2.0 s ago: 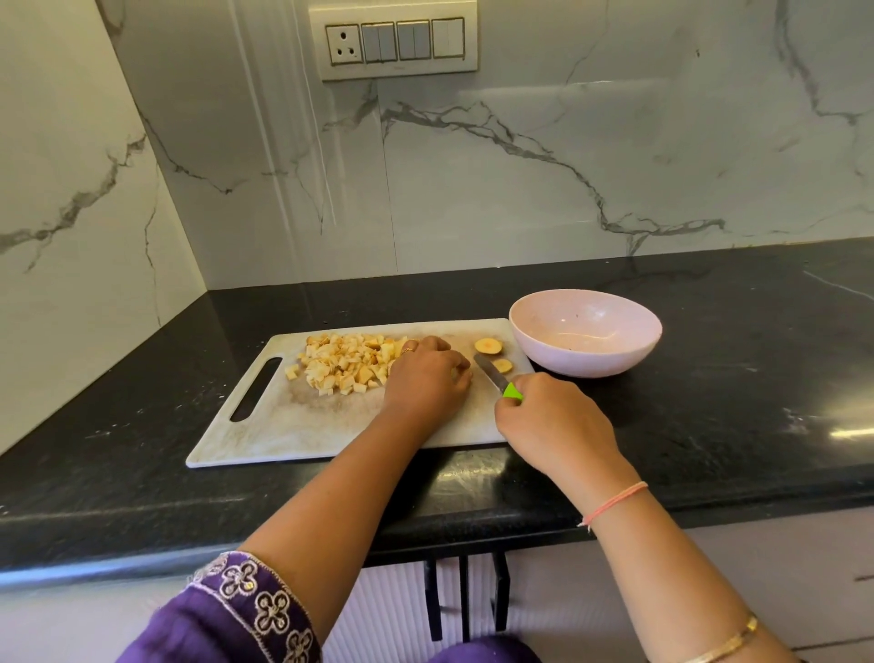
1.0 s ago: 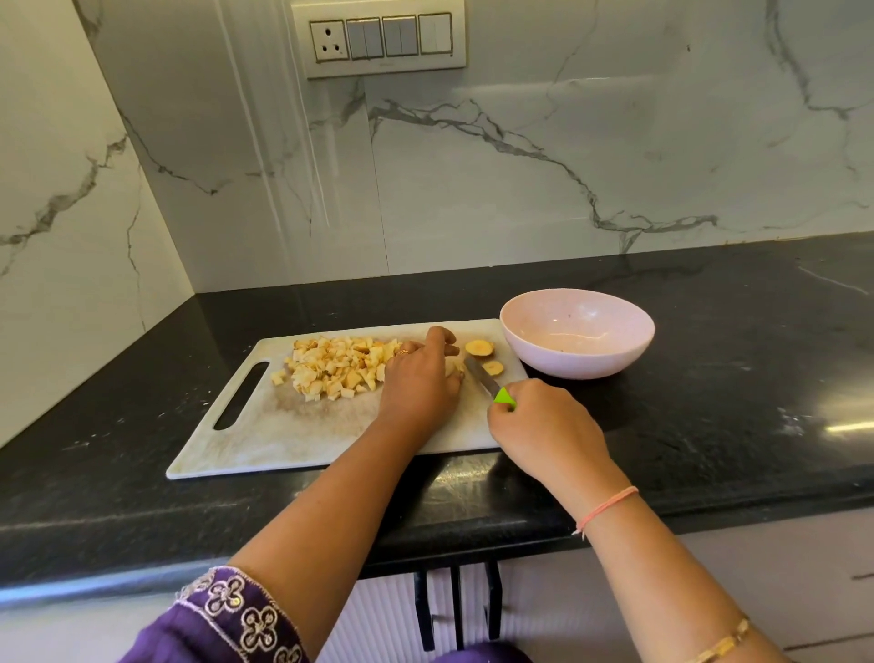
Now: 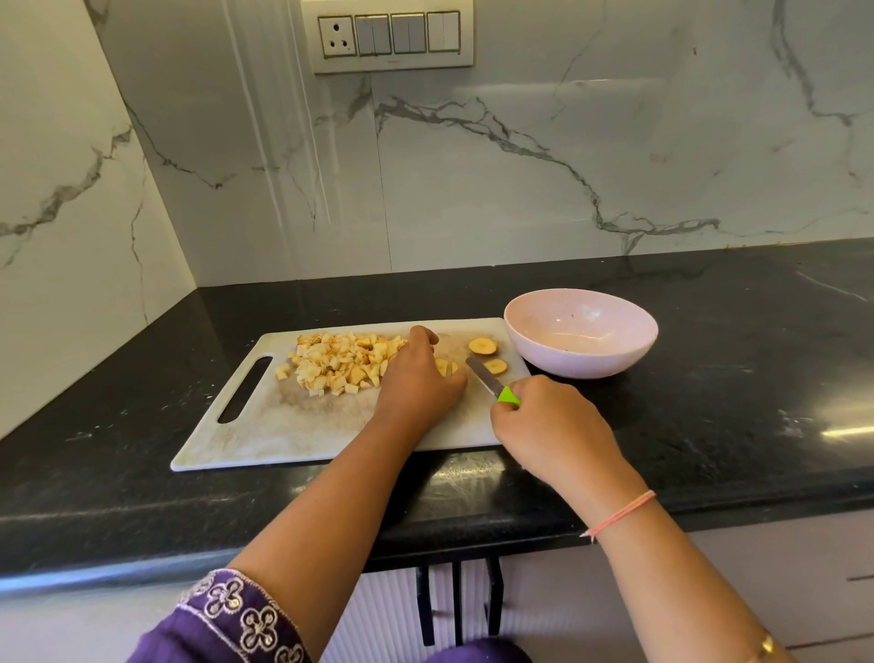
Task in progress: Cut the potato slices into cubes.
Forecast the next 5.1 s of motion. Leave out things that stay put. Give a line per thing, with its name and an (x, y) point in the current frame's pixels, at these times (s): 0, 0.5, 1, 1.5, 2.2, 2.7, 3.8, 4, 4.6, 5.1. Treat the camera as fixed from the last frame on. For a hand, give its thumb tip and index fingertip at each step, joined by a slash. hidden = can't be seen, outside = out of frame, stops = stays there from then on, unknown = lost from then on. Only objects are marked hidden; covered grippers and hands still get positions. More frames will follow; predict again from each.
green-handled knife: (497, 387) (506, 382) (494, 377) (474, 367) (483, 392) (463, 368) (458, 368) (451, 371) (463, 395) (478, 361)
left hand: (461, 363)/(434, 332) (457, 363)/(435, 325) (461, 362)/(437, 325) (448, 362)/(425, 327) (445, 362)/(427, 332) (445, 369)/(422, 328) (425, 362)/(414, 323) (421, 361)/(412, 323) (420, 361)/(408, 325) (429, 363)/(418, 324)
right hand: (502, 395)/(514, 418) (511, 394)/(530, 416) (499, 381)/(502, 394) (475, 371)/(484, 381) (487, 396)/(500, 409) (463, 366)/(473, 371) (463, 373)/(470, 385) (454, 373)/(460, 390) (465, 394)/(477, 408) (487, 373)/(486, 394)

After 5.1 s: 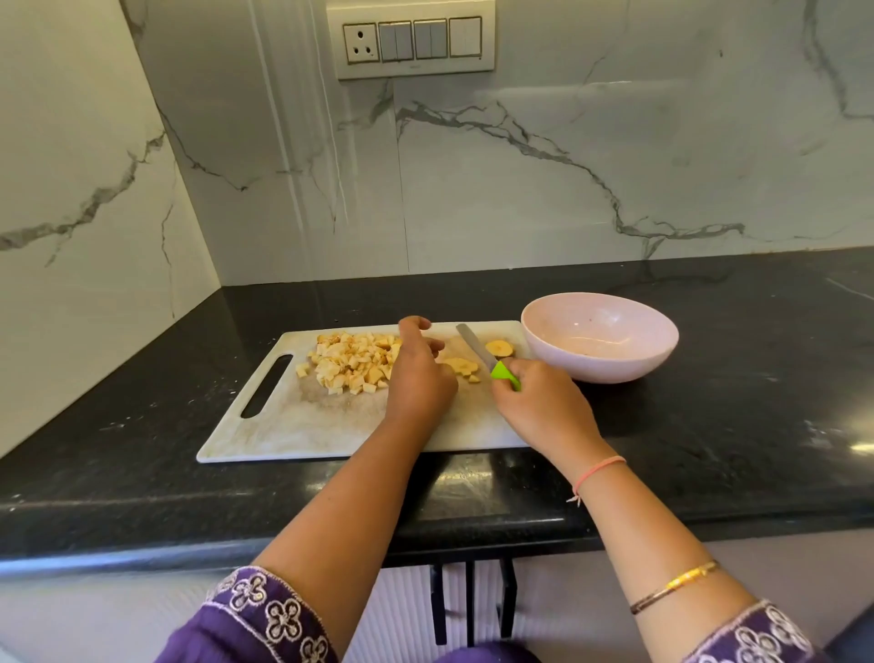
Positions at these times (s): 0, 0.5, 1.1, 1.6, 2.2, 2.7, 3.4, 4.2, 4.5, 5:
green-handled knife: (492, 362) (495, 353) (504, 354) (478, 373) (484, 385) (501, 337) (508, 343) (485, 373) (475, 385) (470, 400)
white cutting board: (380, 390) (380, 390) (380, 390) (380, 393) (365, 412) stops
potato slice: (503, 373) (503, 373) (503, 373) (503, 373) (503, 373) (503, 373) (488, 374) (450, 384) stops
left hand: (442, 363)/(432, 325) (449, 353)/(453, 363) (347, 315)/(362, 306) (299, 341)/(294, 341) (297, 355)/(275, 347) (463, 384)/(462, 376) (487, 359)/(472, 375) (447, 376)/(440, 377) (446, 376)/(446, 381) (438, 373)/(440, 378)
right hand: (500, 374)/(499, 395) (502, 368)/(502, 389) (510, 361)/(518, 394) (484, 382)/(487, 358) (487, 397)/(487, 373) (510, 356)/(488, 346) (514, 356)/(495, 347) (494, 383)/(492, 387) (485, 392)/(484, 387) (477, 417)/(480, 420)

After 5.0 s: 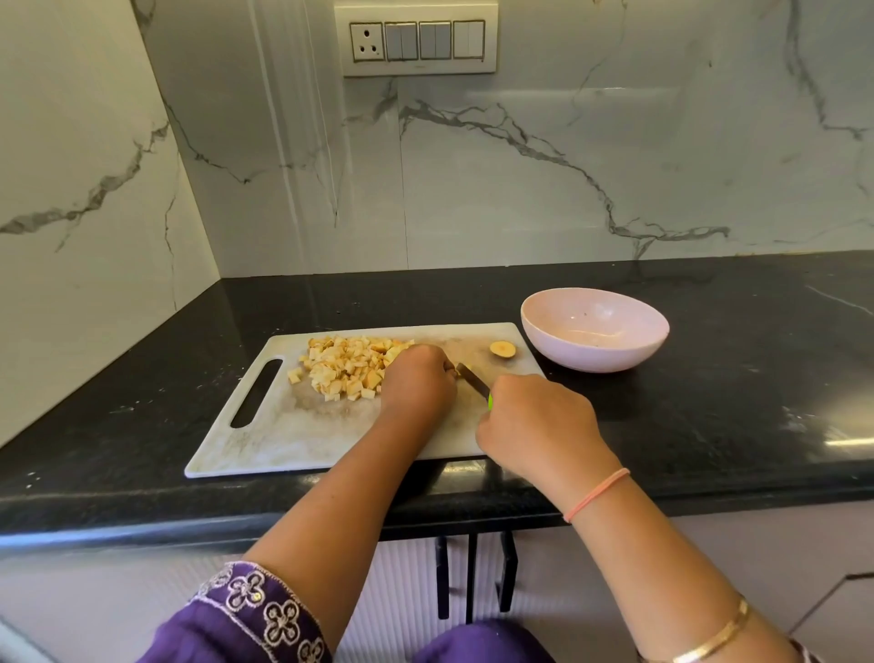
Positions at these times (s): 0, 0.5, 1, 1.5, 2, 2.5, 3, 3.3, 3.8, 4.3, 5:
green-handled knife: (479, 385) (497, 383) (509, 375) (510, 381) (506, 373) (500, 379) (495, 368) (486, 371) (483, 388) (502, 390) (484, 383)
left hand: (445, 363)/(446, 368) (446, 360)/(446, 338) (475, 363)/(453, 320) (460, 363)/(458, 320) (462, 358)/(463, 353) (456, 361)/(454, 349) (448, 358)/(453, 352) (447, 358)/(450, 368) (447, 359)/(447, 374) (449, 360)/(448, 370) (448, 356)/(447, 365)
right hand: (487, 401)/(489, 404) (505, 394)/(502, 391) (519, 386)/(522, 398) (515, 387)/(517, 399) (509, 387)/(510, 393) (505, 388)/(512, 405) (501, 376)/(503, 382) (493, 379)/(490, 372) (488, 402)/(489, 402) (509, 393)/(506, 387) (485, 390)/(483, 379)

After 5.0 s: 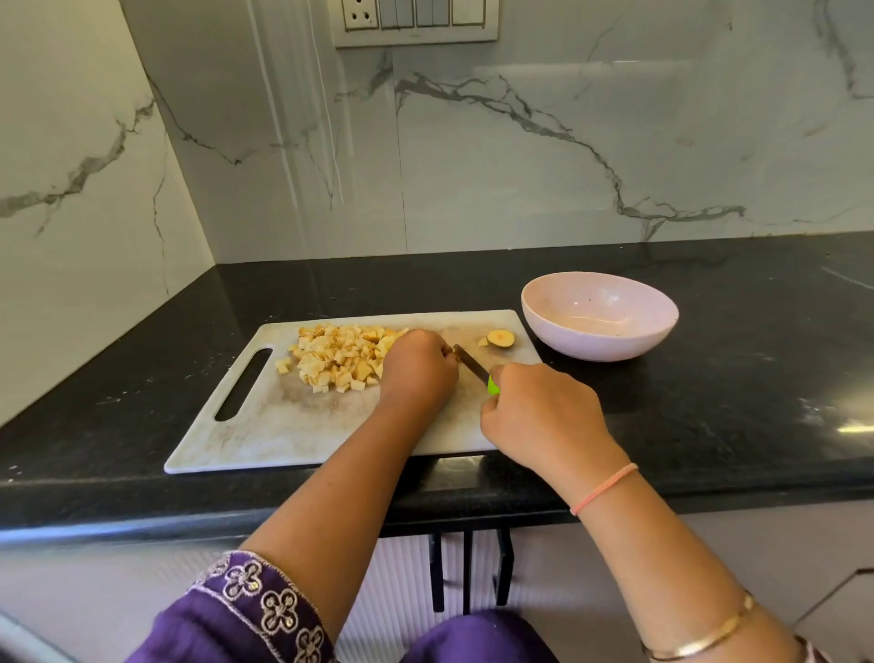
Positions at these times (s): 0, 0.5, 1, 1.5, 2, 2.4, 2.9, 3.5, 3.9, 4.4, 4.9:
green-handled knife: (482, 373) (523, 367) (498, 362) (505, 348) (507, 340) (514, 333) (521, 332) (519, 333) (501, 353) (485, 355) (500, 377)
potato slice: (501, 338) (501, 338) (501, 338) (501, 338) (501, 338) (501, 338) (505, 332) (483, 336) (469, 351) stops
left hand: (446, 344)/(445, 353) (460, 349)/(473, 332) (447, 338)/(449, 329) (464, 346)/(470, 337) (433, 334)/(440, 331) (467, 326)/(474, 314) (507, 337)/(504, 330) (466, 324)/(472, 317) (460, 347)/(454, 310) (454, 346)/(452, 318) (458, 346)/(451, 320)
right hand: (483, 380)/(481, 368) (531, 372)/(532, 381) (505, 371)/(507, 370) (512, 354)/(503, 334) (515, 359)/(502, 320) (521, 357)/(503, 350) (528, 354)/(513, 354) (524, 355)/(509, 352) (506, 363)/(498, 360) (495, 369)/(499, 375) (503, 390)/(510, 394)

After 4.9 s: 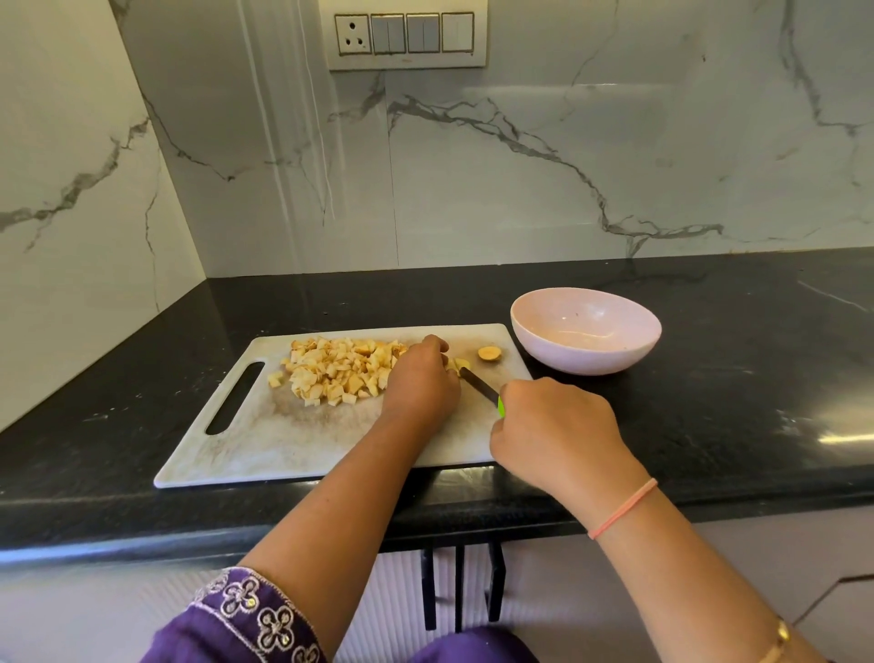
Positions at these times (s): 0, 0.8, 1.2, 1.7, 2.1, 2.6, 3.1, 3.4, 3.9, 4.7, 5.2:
green-handled knife: (489, 392) (519, 376) (492, 378) (479, 379) (497, 389) (471, 375) (460, 383) (464, 391) (477, 392) (477, 399) (513, 381)
left hand: (447, 362)/(440, 336) (467, 366)/(456, 310) (454, 359)/(450, 350) (444, 354)/(446, 366) (444, 363)/(440, 330) (439, 362)/(425, 314) (432, 364)/(425, 331) (431, 359)/(425, 332) (447, 368)/(452, 372) (451, 372)/(452, 385) (442, 363)/(443, 349)
right hand: (492, 405)/(499, 410) (530, 386)/(528, 396) (497, 383)/(502, 398) (482, 394)/(484, 397) (505, 399)/(509, 401) (475, 381)/(483, 395) (458, 406)/(461, 393) (467, 408)/(468, 398) (484, 406)/(483, 399) (481, 416)/(486, 424) (522, 397)/(525, 412)

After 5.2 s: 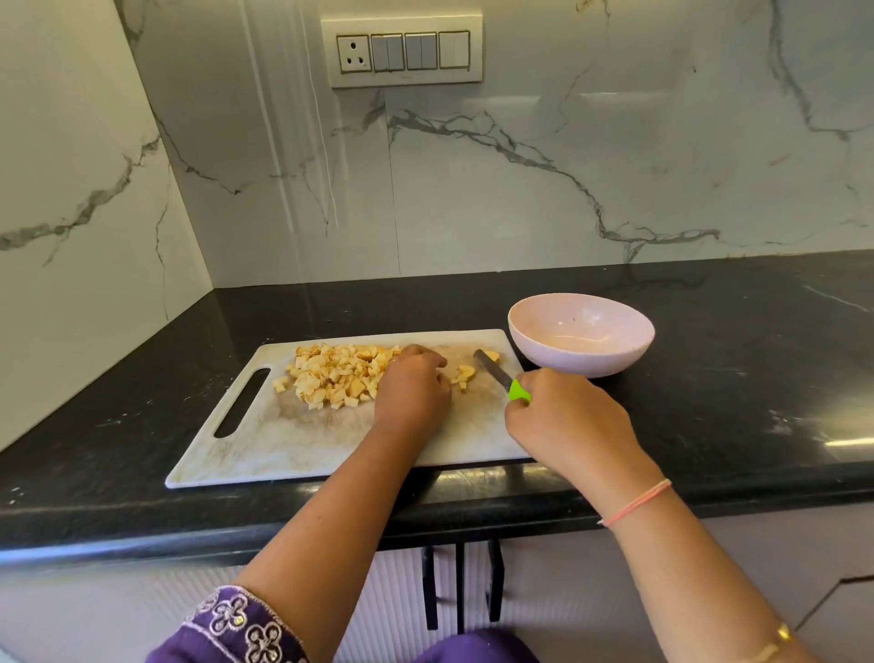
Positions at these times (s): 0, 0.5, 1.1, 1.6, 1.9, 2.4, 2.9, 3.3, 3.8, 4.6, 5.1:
green-handled knife: (508, 381) (488, 379) (507, 386) (502, 359) (508, 358) (507, 358) (512, 355) (505, 361) (480, 383) (460, 378) (465, 389)
potato slice: (490, 355) (490, 355) (490, 355) (490, 355) (490, 355) (489, 354) (478, 346) (460, 371) (453, 373) (444, 371) (443, 373)
left hand: (441, 366)/(443, 352) (462, 367)/(459, 388) (449, 358)/(449, 361) (465, 361)/(469, 361) (412, 343)/(421, 341) (489, 360)/(477, 356) (472, 352)/(479, 333) (440, 370)/(459, 339) (445, 366)/(436, 316) (445, 361)/(436, 335) (441, 362)/(434, 340)
right hand: (517, 396)/(521, 410) (491, 388)/(495, 394) (520, 394)/(516, 398) (507, 373)/(500, 355) (512, 369)/(509, 347) (512, 375)/(504, 364) (516, 373)/(511, 354) (510, 378)/(505, 358) (485, 388)/(484, 391) (466, 389)/(468, 392) (466, 405)/(470, 403)

